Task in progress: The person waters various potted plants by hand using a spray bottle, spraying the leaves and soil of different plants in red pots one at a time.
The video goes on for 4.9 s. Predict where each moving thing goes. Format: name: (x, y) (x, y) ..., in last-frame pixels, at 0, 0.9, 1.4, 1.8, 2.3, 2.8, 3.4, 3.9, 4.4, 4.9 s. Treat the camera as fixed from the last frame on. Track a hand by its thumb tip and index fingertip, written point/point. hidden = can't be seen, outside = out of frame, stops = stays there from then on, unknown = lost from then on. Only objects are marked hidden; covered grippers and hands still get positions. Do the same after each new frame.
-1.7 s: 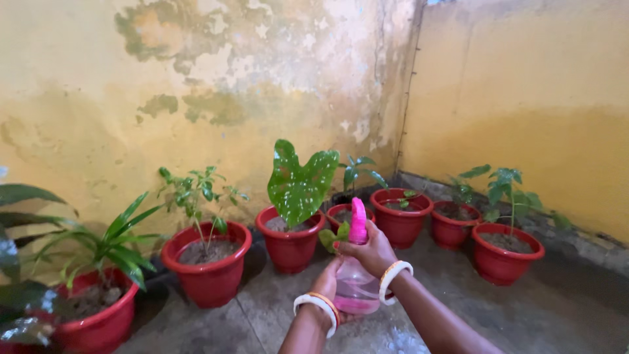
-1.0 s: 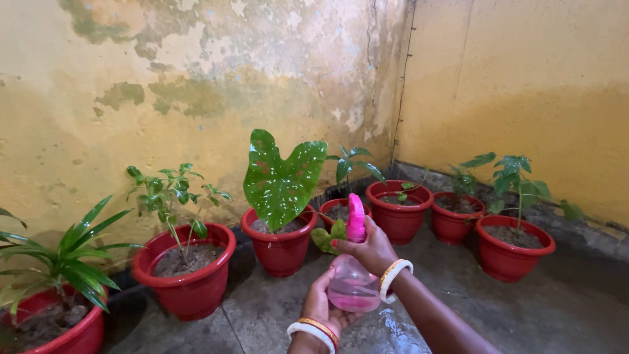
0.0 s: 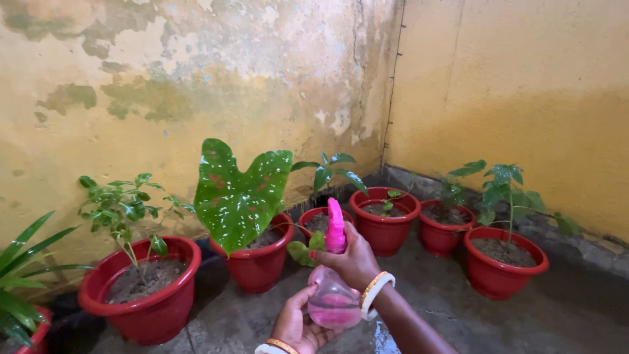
pink spray bottle: (333, 280) (399, 267) (415, 253) (418, 250) (428, 254) (452, 261) (473, 270) (482, 280) (507, 286) (517, 296)
left hand: (312, 285)/(327, 291) (378, 265)/(392, 269) (393, 251)/(412, 260) (397, 250)/(414, 262) (408, 250)/(422, 260) (430, 254)/(445, 266) (451, 261)/(473, 272) (456, 269)/(475, 282) (481, 271)/(503, 287) (490, 281)/(514, 296)
right hand: (314, 254)/(326, 226) (383, 237)/(396, 218) (399, 226)/(409, 203) (404, 223)/(413, 204) (414, 225)/(428, 211) (438, 231)/(457, 215) (459, 240)/(480, 223) (468, 246)/(491, 234) (496, 249)/(523, 243) (507, 258)/(538, 253)

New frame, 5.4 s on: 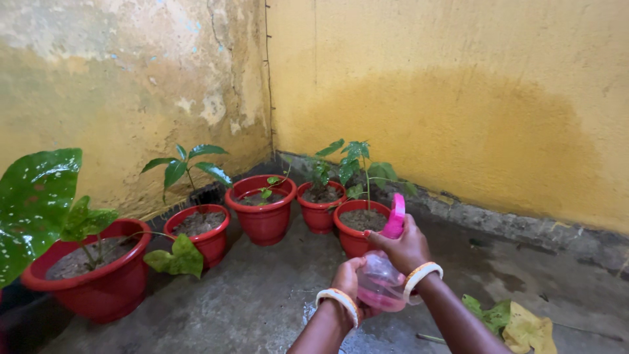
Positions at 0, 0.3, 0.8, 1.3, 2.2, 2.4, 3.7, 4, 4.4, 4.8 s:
pink spray bottle: (381, 267) (382, 265) (370, 258) (356, 254) (331, 259) (324, 256) (276, 246) (264, 247) (255, 252) (237, 256)
left hand: (362, 257)/(383, 265) (361, 256)/(383, 267) (351, 251)/(375, 252) (336, 245)/(359, 246) (309, 251)/(331, 251) (301, 249)/(323, 246) (252, 256)/(274, 257) (240, 258)/(263, 259) (232, 262)/(257, 266) (213, 266)/(237, 267)
right hand: (369, 235)/(393, 224) (369, 232)/(395, 221) (355, 227)/(378, 214) (337, 222)/(358, 205) (315, 232)/(338, 213) (307, 228)/(331, 206) (253, 219)/(271, 193) (237, 221)/(255, 194) (227, 227)/(244, 196) (207, 230)/(230, 202)

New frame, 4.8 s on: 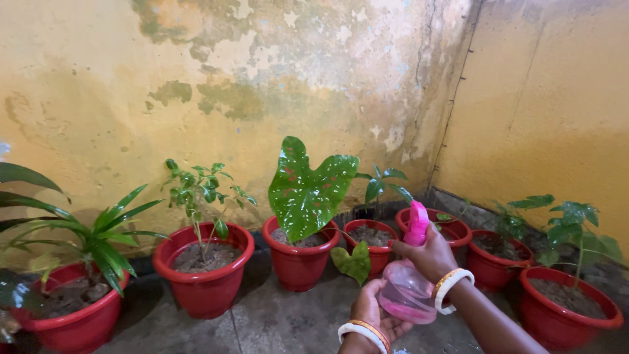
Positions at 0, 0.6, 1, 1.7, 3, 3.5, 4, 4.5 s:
pink spray bottle: (408, 277) (386, 277) (373, 281) (346, 292) (316, 298) (297, 298) (271, 302) (255, 307)
left hand: (382, 278)/(397, 287) (360, 272)/(382, 286) (348, 268)/(368, 282) (325, 276)/(342, 287) (297, 281)/(313, 291) (278, 283)/(297, 293) (250, 286)/(269, 296) (233, 288)/(258, 300)
right hand: (393, 245)/(411, 225) (370, 245)/(391, 224) (351, 250)/(367, 229) (324, 260)/(342, 238) (293, 264)/(320, 244) (270, 266)/(294, 239) (249, 268)/(274, 241) (226, 276)/(254, 252)

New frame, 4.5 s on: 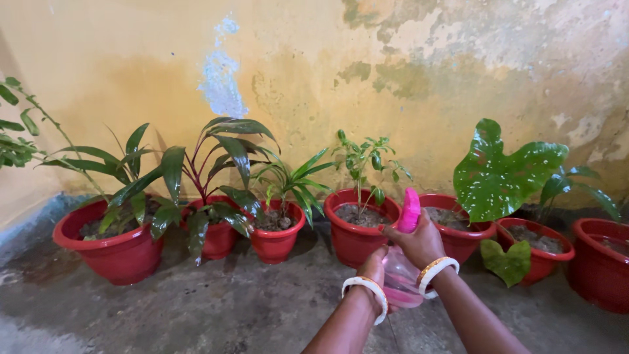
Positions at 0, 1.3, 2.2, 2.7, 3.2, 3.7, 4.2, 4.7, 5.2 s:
pink spray bottle: (402, 265) (393, 262) (386, 260) (373, 260) (354, 261) (339, 269) (327, 272) (317, 271) (308, 271)
left hand: (384, 243)/(402, 261) (376, 243)/(391, 257) (369, 242)/(381, 256) (357, 243)/(369, 257) (342, 242)/(361, 258) (323, 255)/(344, 272) (311, 257)/(329, 274) (303, 254)/(322, 271) (293, 255)/(311, 270)
right hand: (383, 230)/(407, 217) (374, 229)/(398, 210) (366, 226)/(391, 213) (354, 227)/(377, 212) (334, 227)/(355, 207) (316, 238)/(343, 217) (305, 243)/(334, 221) (297, 240)/(324, 212) (287, 240)/(316, 209)

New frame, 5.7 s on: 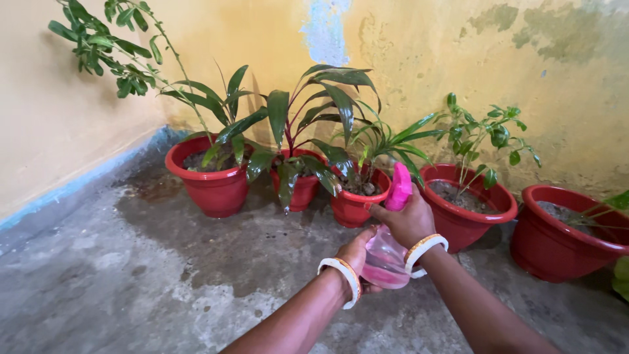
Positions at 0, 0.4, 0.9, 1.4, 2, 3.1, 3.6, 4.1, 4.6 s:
pink spray bottle: (387, 243) (380, 241) (377, 242) (363, 238) (349, 230) (293, 207) (281, 202) (275, 201) (246, 202)
left hand: (373, 224)/(385, 244) (365, 223)/(378, 241) (363, 223)/(375, 243) (349, 220)/(366, 237) (335, 213)/(349, 232) (273, 191)/(294, 210) (263, 186)/(285, 206) (253, 186)/(278, 208) (223, 192)/(252, 210)
right hand: (371, 207)/(400, 186) (363, 205)/(392, 182) (361, 207)/(389, 186) (346, 202)/(370, 183) (329, 194)/(350, 173) (270, 181)/(292, 167) (258, 177)/(272, 154) (252, 174)/(268, 157) (221, 177)/(239, 159)

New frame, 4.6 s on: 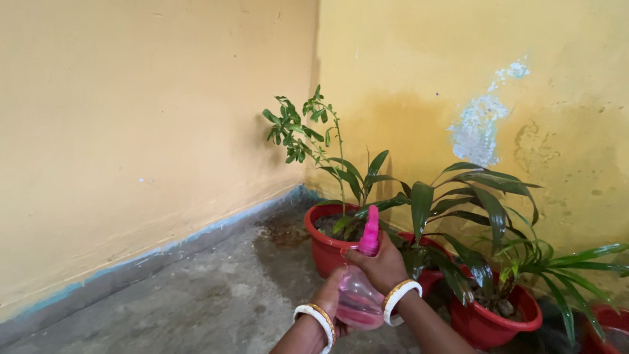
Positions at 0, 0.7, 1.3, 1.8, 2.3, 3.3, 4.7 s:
pink spray bottle: (361, 282) (343, 282) (340, 288) (338, 288) (337, 291) (354, 292) (381, 299)
left hand: (341, 265)/(362, 291) (323, 266)/(344, 289) (319, 271)/(339, 291) (318, 270)/(334, 292) (318, 275)/(333, 295) (336, 275)/(350, 293) (362, 277)/(376, 299)
right hand: (346, 252)/(363, 238) (324, 254)/(339, 237) (321, 259)/(339, 247) (320, 259)/(337, 245) (319, 263)/(335, 248) (338, 261)/(352, 248) (365, 267)/(381, 255)

